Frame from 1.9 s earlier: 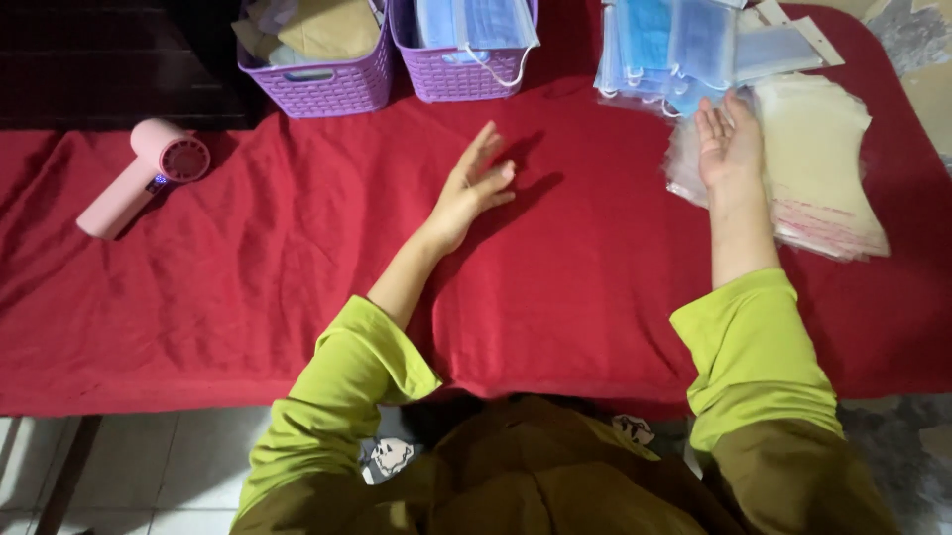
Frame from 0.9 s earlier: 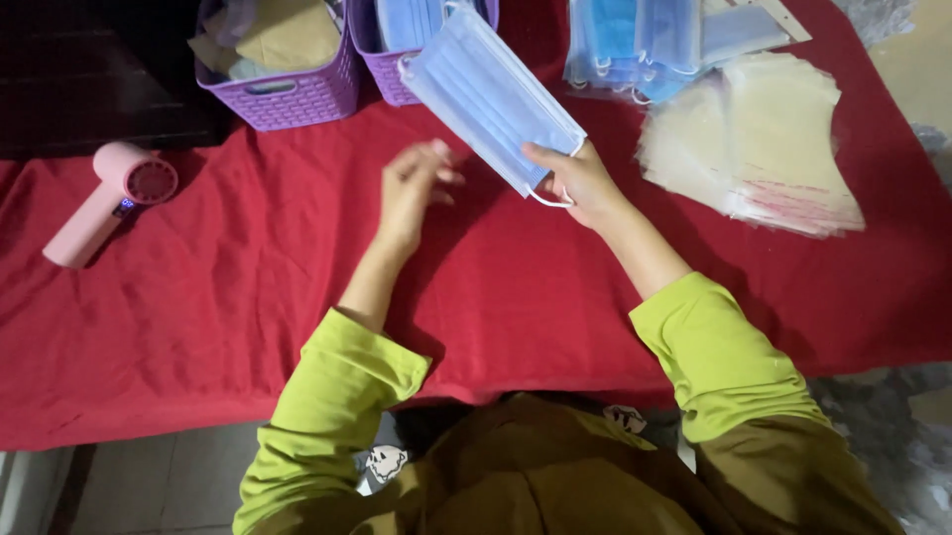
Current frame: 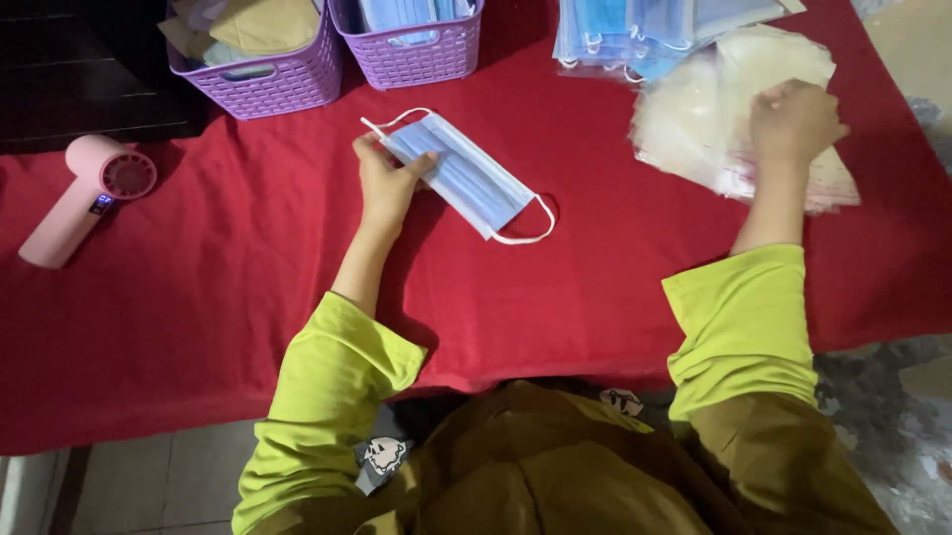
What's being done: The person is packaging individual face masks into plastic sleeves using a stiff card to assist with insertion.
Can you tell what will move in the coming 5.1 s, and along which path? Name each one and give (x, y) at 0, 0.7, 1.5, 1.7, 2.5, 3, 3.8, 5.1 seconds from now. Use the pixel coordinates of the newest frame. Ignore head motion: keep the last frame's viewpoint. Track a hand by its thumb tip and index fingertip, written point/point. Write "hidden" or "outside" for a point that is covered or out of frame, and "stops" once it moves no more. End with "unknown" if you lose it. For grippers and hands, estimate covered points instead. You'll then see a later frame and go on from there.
light blue face mask: (458, 174) (460, 185) (457, 180) (458, 181) (483, 199) (487, 197) (504, 161) (491, 179)
clear plastic sleeve with white header: (776, 107) (441, 136) (360, 97) (368, 118) (432, 114) (407, 124) (388, 129) (405, 132)
left hand: (433, 152)/(389, 139) (482, 174)/(463, 130) (379, 111)/(381, 110) (410, 130)/(415, 141) (417, 118)/(457, 117) (410, 115)/(415, 102) (405, 119)/(387, 106) (448, 148)/(425, 93)
right hand: (766, 98)/(771, 97) (481, 158)/(493, 115) (492, 186)/(498, 177) (485, 190)/(490, 153) (485, 163)/(482, 145) (495, 154)/(502, 113) (507, 140)/(516, 97) (501, 147)/(512, 104)

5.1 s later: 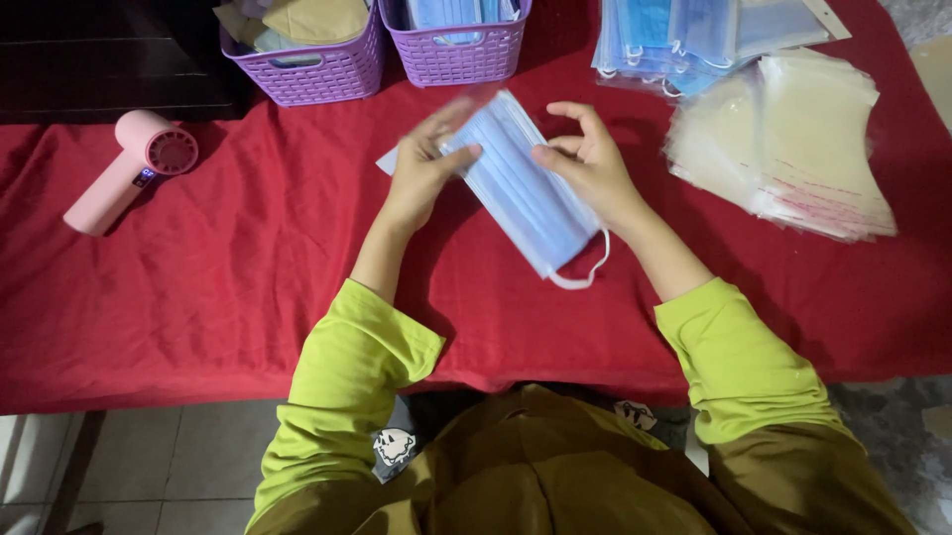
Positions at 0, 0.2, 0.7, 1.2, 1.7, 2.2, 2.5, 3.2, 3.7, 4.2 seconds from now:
light blue face mask: (521, 183) (496, 144) (487, 128) (490, 128) (493, 133) (493, 123) (489, 125) (468, 107) stops
clear plastic sleeve with white header: (439, 131) (398, 92) (366, 85) (395, 91) (411, 104) (439, 97) (440, 98) (436, 95) (443, 98) (447, 98)
left hand: (480, 149)/(462, 93) (446, 122)/(377, 63) (438, 113)/(330, 67) (433, 113)/(367, 62) (448, 121)/(385, 61) (426, 107)/(431, 95) (461, 122)/(462, 121) (435, 109)/(438, 109) stops
right hand: (532, 152)/(546, 110) (539, 153)/(545, 118) (541, 149)/(534, 137) (544, 146)/(528, 138) (549, 142)/(531, 136) (550, 133)/(542, 127) (551, 135)/(545, 130) (549, 143)/(546, 135) (553, 141)/(561, 130) (550, 144)/(549, 129)

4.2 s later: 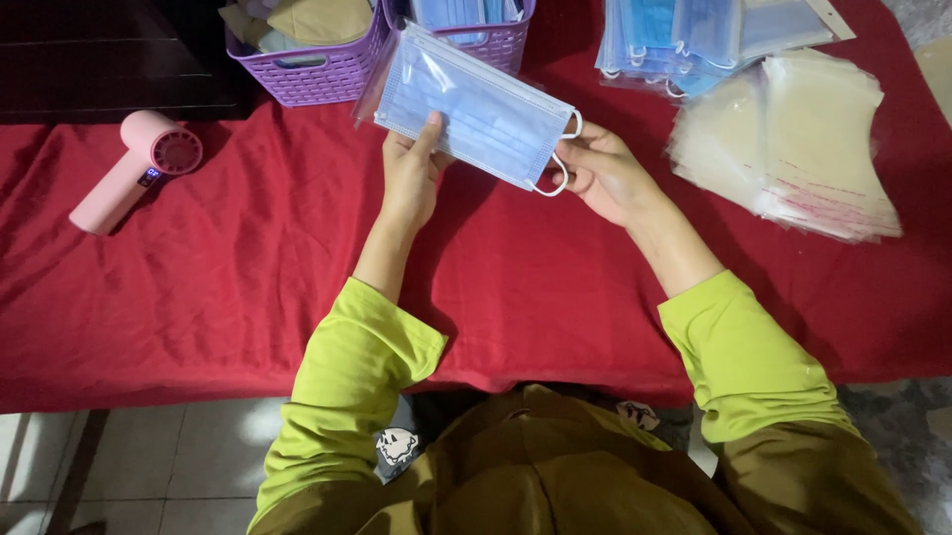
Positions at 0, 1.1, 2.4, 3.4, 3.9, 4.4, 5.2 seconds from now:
left hand: (436, 109)/(440, 106) (436, 115)/(438, 117) (438, 112)/(444, 112) (504, 148)/(502, 138) (512, 156)/(505, 144) (534, 178)/(526, 157) (524, 171)/(510, 148)
right hand: (553, 144)/(552, 129) (555, 147)/(554, 131) (556, 133)/(553, 124) (535, 156)/(535, 159) (536, 155)/(545, 147) stops

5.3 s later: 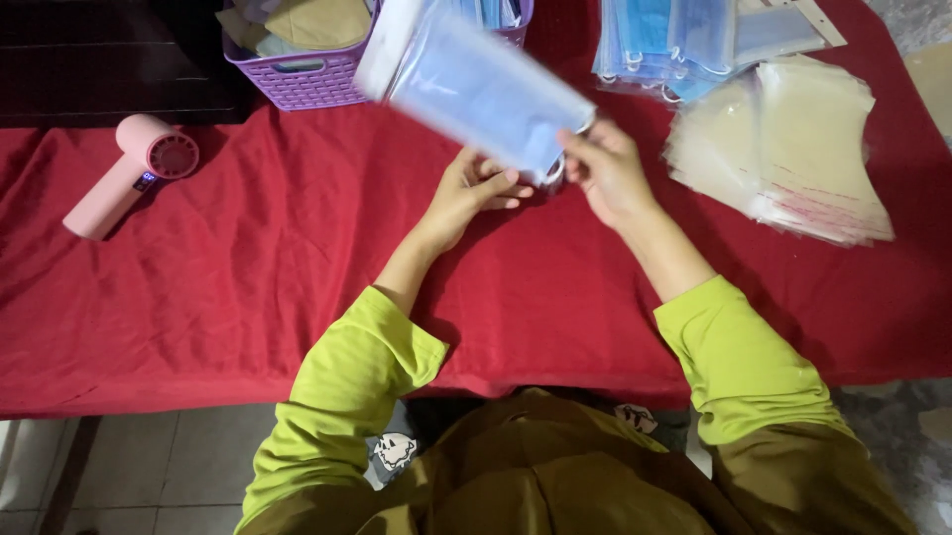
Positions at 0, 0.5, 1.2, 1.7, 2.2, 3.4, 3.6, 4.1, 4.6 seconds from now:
light blue face mask: (488, 97) (679, 21) (700, 17) stops
clear plastic sleeve with white header: (476, 89) (679, 21) (707, 15) stops
light blue face mask: hidden outside outside outside (546, 123) (484, 169) (487, 161) (487, 161) (509, 150)
clear plastic sleeve with white header: hidden hidden hidden hidden hidden (807, 123) (805, 111) (479, 126) (478, 140)
left hand: (519, 173)/(511, 150) (511, 174)/(506, 135) (512, 10)/(470, 43) outside (602, 231)/(604, 191) (478, 163)/(472, 131) (478, 160)/(478, 136) (505, 163)/(499, 149) (484, 138)/(487, 132)
right hand: (558, 127)/(570, 132) (702, 70)/(694, 64) (667, 83)/(668, 86) (727, 73)/(726, 75) (562, 137)/(560, 117) (794, 112)/(797, 140) (770, 81)/(770, 71) (488, 200)/(497, 196) (547, 142)/(565, 102)

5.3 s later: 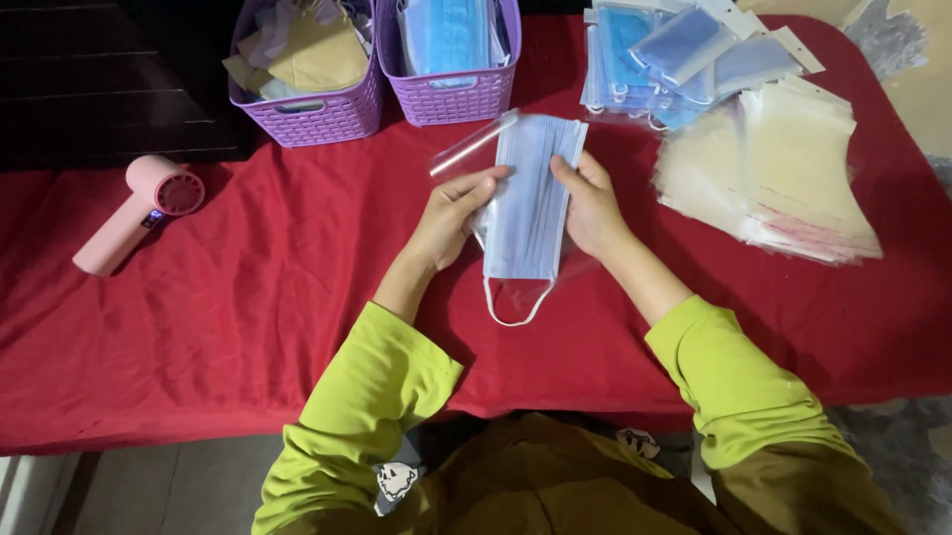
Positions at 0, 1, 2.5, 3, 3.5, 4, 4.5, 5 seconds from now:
light blue face mask: (531, 196) (538, 258) (534, 219) (521, 245) (522, 247) (482, 175) (487, 174) (472, 158)
clear plastic sleeve with white header: (498, 181) (447, 150) (442, 157) (466, 153) (478, 156) (382, 128) (393, 134) (436, 145)
left hand: (498, 179)/(506, 169) (445, 156)/(368, 123) (448, 158)/(397, 117) (480, 177)/(435, 112) (493, 189)/(468, 124) (415, 145)/(342, 106) (433, 148)/(357, 102) (465, 162)/(436, 135)
right hand: (552, 153)/(547, 146) (507, 206)/(503, 201) (533, 181)/(536, 160) (529, 180)/(510, 186) (529, 181)/(511, 190) (530, 195)/(526, 181) (535, 190)/(533, 175) (534, 179)/(537, 166)

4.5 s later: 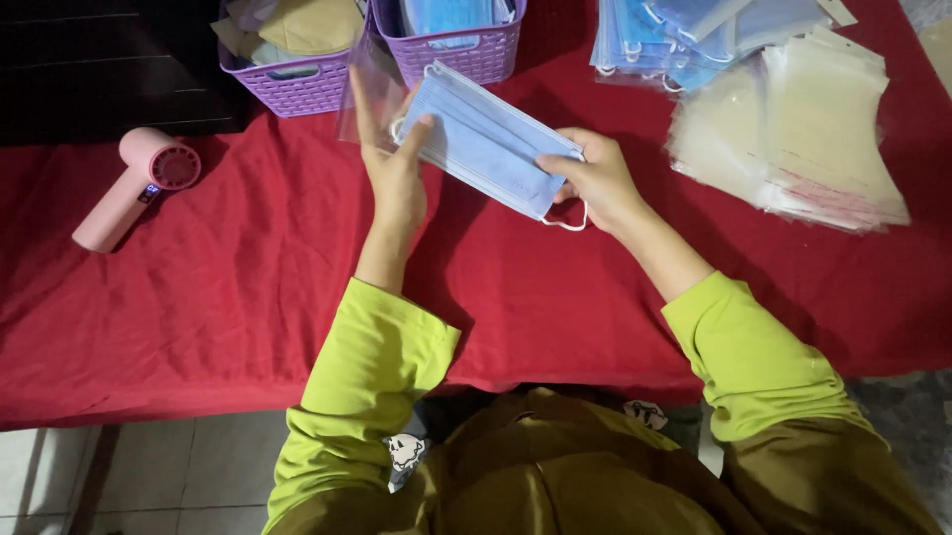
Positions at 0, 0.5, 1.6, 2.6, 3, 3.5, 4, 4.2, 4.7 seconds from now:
light blue face mask: (488, 141) (473, 124) (449, 114) (459, 118) stops
clear plastic sleeve with white header: (390, 101) (435, 113) (426, 108) (439, 108) stops
left hand: (432, 115)/(350, 67) (466, 130)/(436, 103) (483, 139)/(462, 115) (508, 155)/(481, 123) (513, 159)/(485, 125) (516, 167)/(494, 133) (513, 164)/(493, 133) (512, 162)/(493, 131) (531, 174)/(520, 147)
right hand: (539, 160)/(538, 143) (538, 147)/(542, 133) (537, 151)/(539, 142) (529, 155)/(527, 149) (532, 160)/(530, 168) (524, 158)/(531, 165) (516, 166)/(518, 168) (516, 167)/(516, 172) (521, 151)/(510, 153)

